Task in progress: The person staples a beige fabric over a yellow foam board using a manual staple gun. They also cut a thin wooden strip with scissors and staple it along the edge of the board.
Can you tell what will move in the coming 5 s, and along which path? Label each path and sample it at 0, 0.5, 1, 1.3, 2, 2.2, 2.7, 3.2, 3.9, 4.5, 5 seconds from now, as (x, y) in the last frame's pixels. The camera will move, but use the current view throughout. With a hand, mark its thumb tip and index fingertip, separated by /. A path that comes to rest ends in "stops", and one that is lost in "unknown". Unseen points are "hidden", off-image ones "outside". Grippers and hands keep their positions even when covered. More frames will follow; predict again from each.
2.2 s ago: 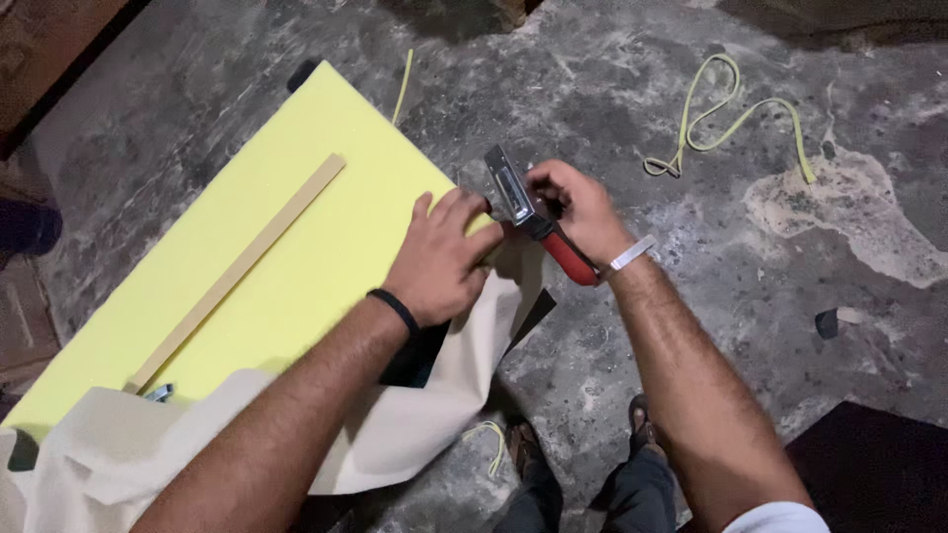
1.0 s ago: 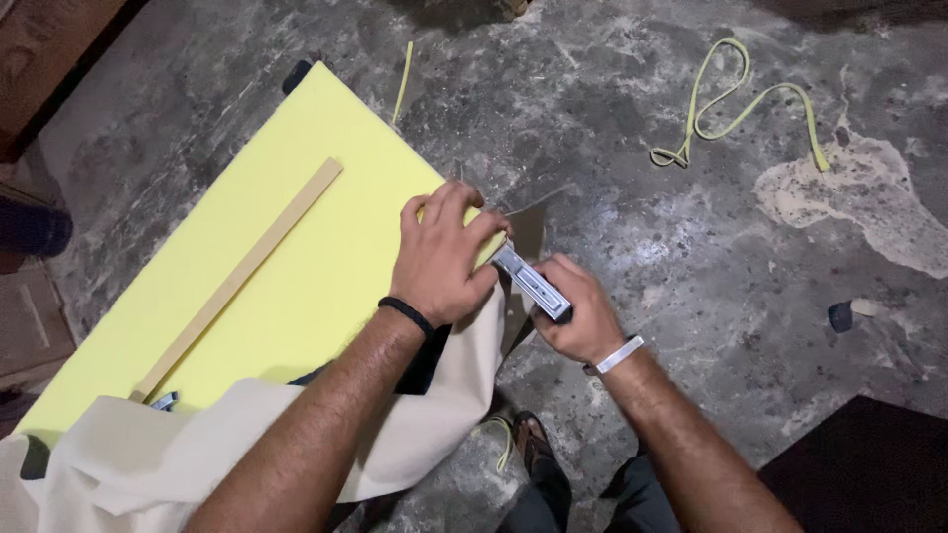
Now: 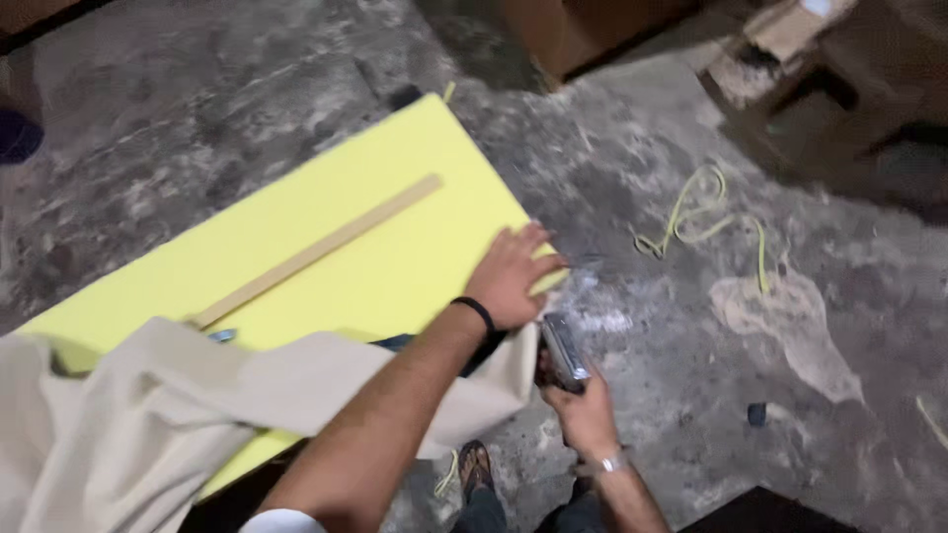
metal staple gun with red handle: (563, 352) (569, 364) (374, 370) (294, 405) outside outside outside outside outside outside outside
beige fabric with dark blue reverse: (222, 392) (204, 370) (163, 339) (135, 331) outside outside outside outside outside outside outside
left hand: (542, 299)/(564, 262) (183, 345)/(185, 313) (93, 419)/(77, 399) outside outside outside outside outside outside outside outside
right hand: (541, 387)/(541, 357) (543, 388)/(554, 363) (354, 403)/(371, 361) (276, 433)/(294, 393) outside outside outside outside outside outside outside

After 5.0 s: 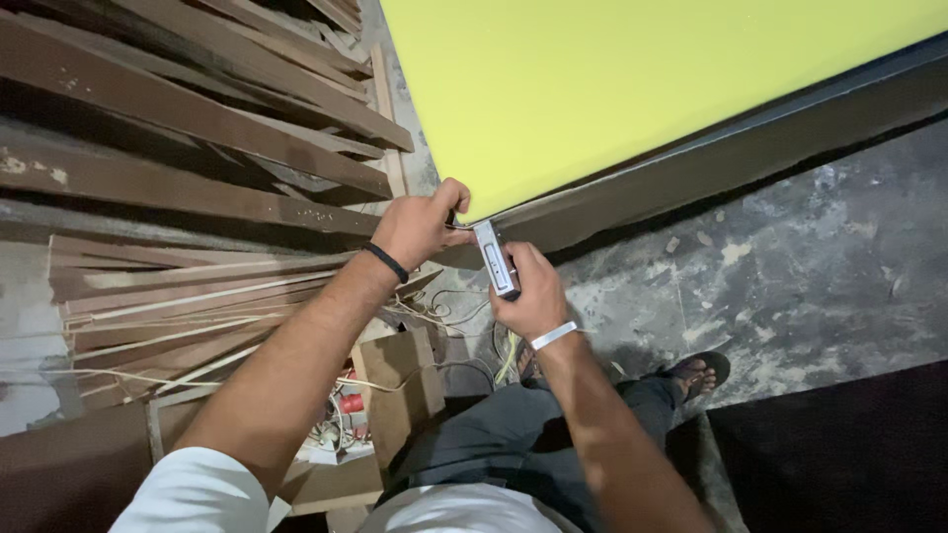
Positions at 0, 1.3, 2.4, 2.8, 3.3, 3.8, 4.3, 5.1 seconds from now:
metal staple gun with red handle: (495, 259) (634, 207) (654, 208) (662, 209) (659, 179) (666, 186) (667, 203) (644, 204)
beige fabric with dark blue reverse: (711, 160) (753, 155) (765, 160) (777, 148) (782, 141) (795, 141) (788, 143) (774, 162)
left hand: (473, 237)/(455, 200) (602, 191)/(628, 115) (593, 192)/(627, 116) (595, 194)/(627, 115) (604, 189)/(623, 116) (604, 185)/(621, 116) (610, 187)/(620, 119) (616, 179)/(622, 119)
right hand: (497, 283)/(507, 251) (614, 183)/(625, 166) (610, 210)/(656, 182) (620, 229)/(643, 199) (646, 162)/(651, 151) (694, 204)/(665, 176) (627, 176)/(650, 174) (637, 235)/(642, 204)

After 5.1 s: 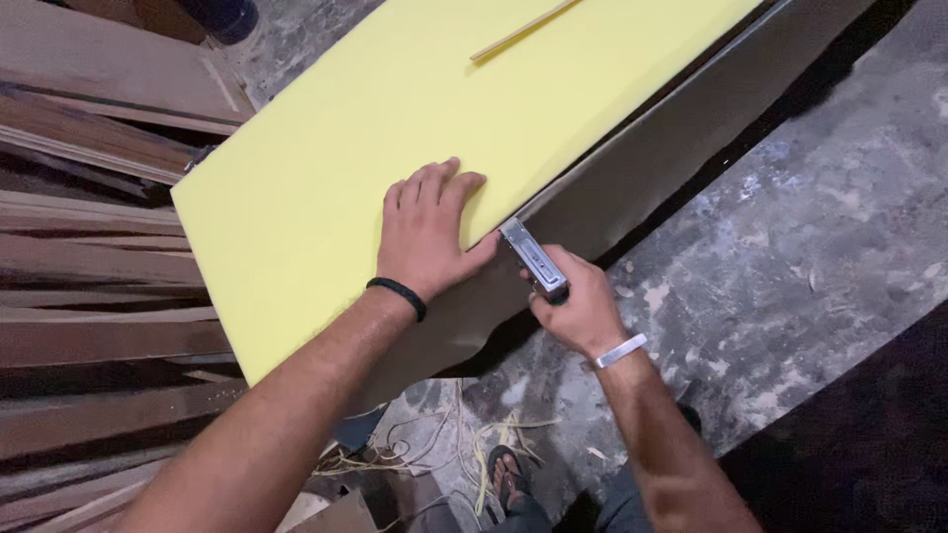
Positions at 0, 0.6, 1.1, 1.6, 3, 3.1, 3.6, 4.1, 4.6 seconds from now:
metal staple gun with red handle: (533, 259) (628, 196) (705, 138) (690, 149) (851, 33) (853, 29) (899, 43) outside outside
beige fabric with dark blue reverse: (637, 181) (780, 89) (886, 1) outside outside outside outside outside outside
left hand: (490, 242)/(472, 181) (570, 197)/(559, 149) (654, 127)/(642, 84) (644, 119)/(637, 82) outside outside outside outside outside
right hand: (538, 294)/(532, 260) (656, 212)/(627, 196) (655, 116)/(673, 108) (676, 194)/(688, 136) (852, 72)/(862, 32) (857, 59)/(868, 32) (875, 86)/(880, 42) outside outside

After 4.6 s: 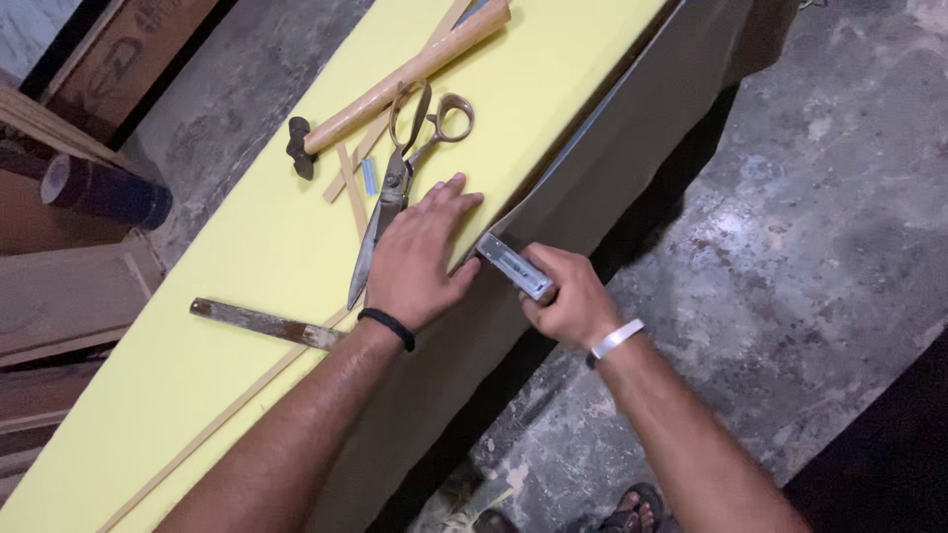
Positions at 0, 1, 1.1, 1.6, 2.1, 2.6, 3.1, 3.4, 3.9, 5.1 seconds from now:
metal staple gun with red handle: (515, 268) (566, 210) (568, 206) (612, 208) (648, 137) (647, 140) (660, 138) (675, 125) (648, 140) (579, 108)
beige fabric with dark blue reverse: (459, 341) (510, 269) (509, 268) (538, 244) (538, 244) (576, 207) (572, 226) (590, 197) (577, 214) (483, 425)
left hand: (474, 266)/(472, 200) (531, 179)/(531, 102) (532, 183)/(532, 106) (591, 149)/(568, 74) (622, 109)/(610, 36) (618, 104)/(605, 42) (614, 109)/(597, 45) (614, 103)/(601, 43) (625, 101)/(610, 40) (328, 467)/(311, 428)
right hand: (526, 297)/(528, 271) (586, 238)/(578, 197) (585, 229)/(580, 203) (630, 239)/(611, 199) (678, 156)/(669, 116) (621, 121)/(637, 115) (619, 123)/(639, 115) (667, 138)/(677, 98) (675, 152)/(660, 122) (579, 165)/(587, 98)

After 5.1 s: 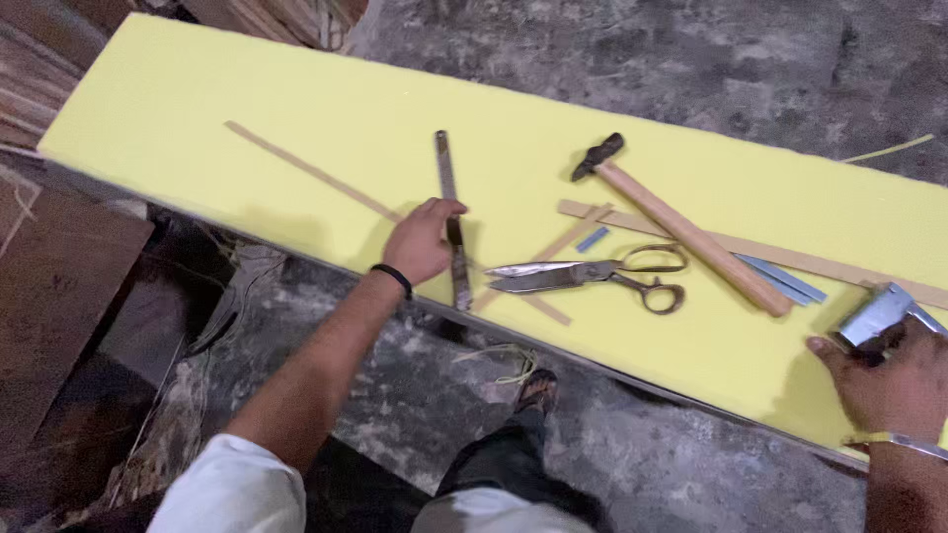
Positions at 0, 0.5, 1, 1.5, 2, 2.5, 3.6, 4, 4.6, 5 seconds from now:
metal staple gun with red handle: (886, 317) (874, 316) (874, 316) (874, 316) (874, 316) (853, 339) outside outside outside outside
long thin wooden strip: (393, 216) (391, 226) (447, 230) (563, 268) (527, 295) (519, 288) (721, 357) (721, 360) (697, 353) (695, 354)
left hand: (445, 238)/(464, 209) (382, 234)/(399, 235) (485, 249)/(491, 238) (525, 267)/(535, 250) (781, 382)/(780, 371) (756, 398)/(756, 384) outside outside outside (947, 446)/outside
right hand: (812, 340)/(906, 328) (521, 316)/(533, 312) (665, 319)/(659, 320) (864, 400)/(866, 391) (847, 376)/(851, 370) (860, 389)/(897, 357) outside outside outside outside

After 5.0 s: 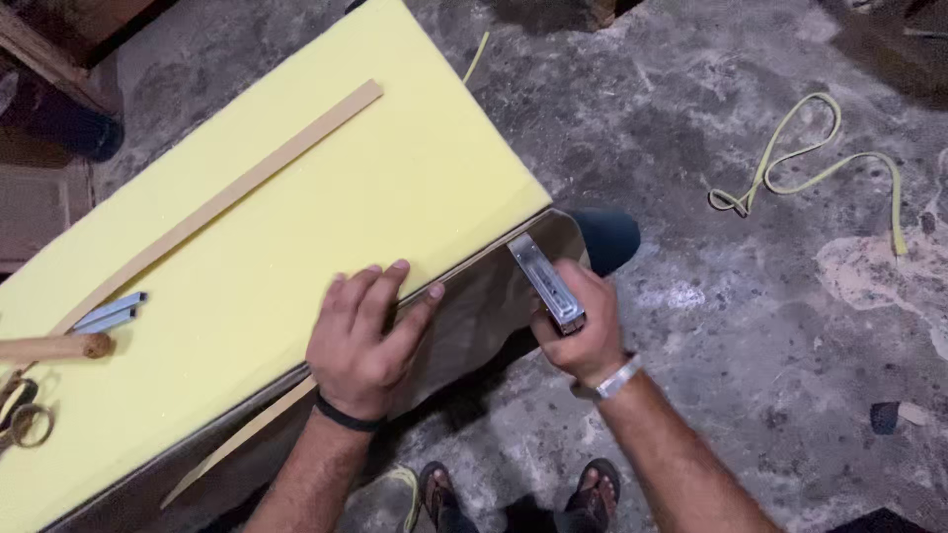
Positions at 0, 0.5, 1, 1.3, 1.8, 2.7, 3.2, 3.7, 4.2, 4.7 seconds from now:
metal staple gun with red handle: (547, 283) (531, 286) (513, 293) (521, 296) (515, 301) (485, 320) (487, 325) (461, 329) (447, 324) (436, 325)
long thin wooden strip: (311, 385) (310, 379) (304, 382) (408, 289) (406, 304) (354, 343) (360, 348) (363, 338) (353, 332) (355, 321)
left hand: (424, 306)/(432, 286) (425, 306)/(435, 283) (419, 312)/(426, 281) (415, 307)/(419, 282) (420, 310)/(424, 284) (348, 364)/(339, 355) (348, 362)/(347, 354) (345, 356)/(350, 346) (328, 368)/(324, 357) (328, 361)/(326, 343)
right hand: (541, 308)/(542, 289) (528, 310)/(530, 293) (512, 318)/(521, 294) (529, 335)/(517, 284) (512, 348)/(499, 302) (482, 364)/(473, 316) (480, 370)/(476, 331) (465, 379)/(454, 336) (446, 376)/(442, 329) (426, 365)/(432, 347)

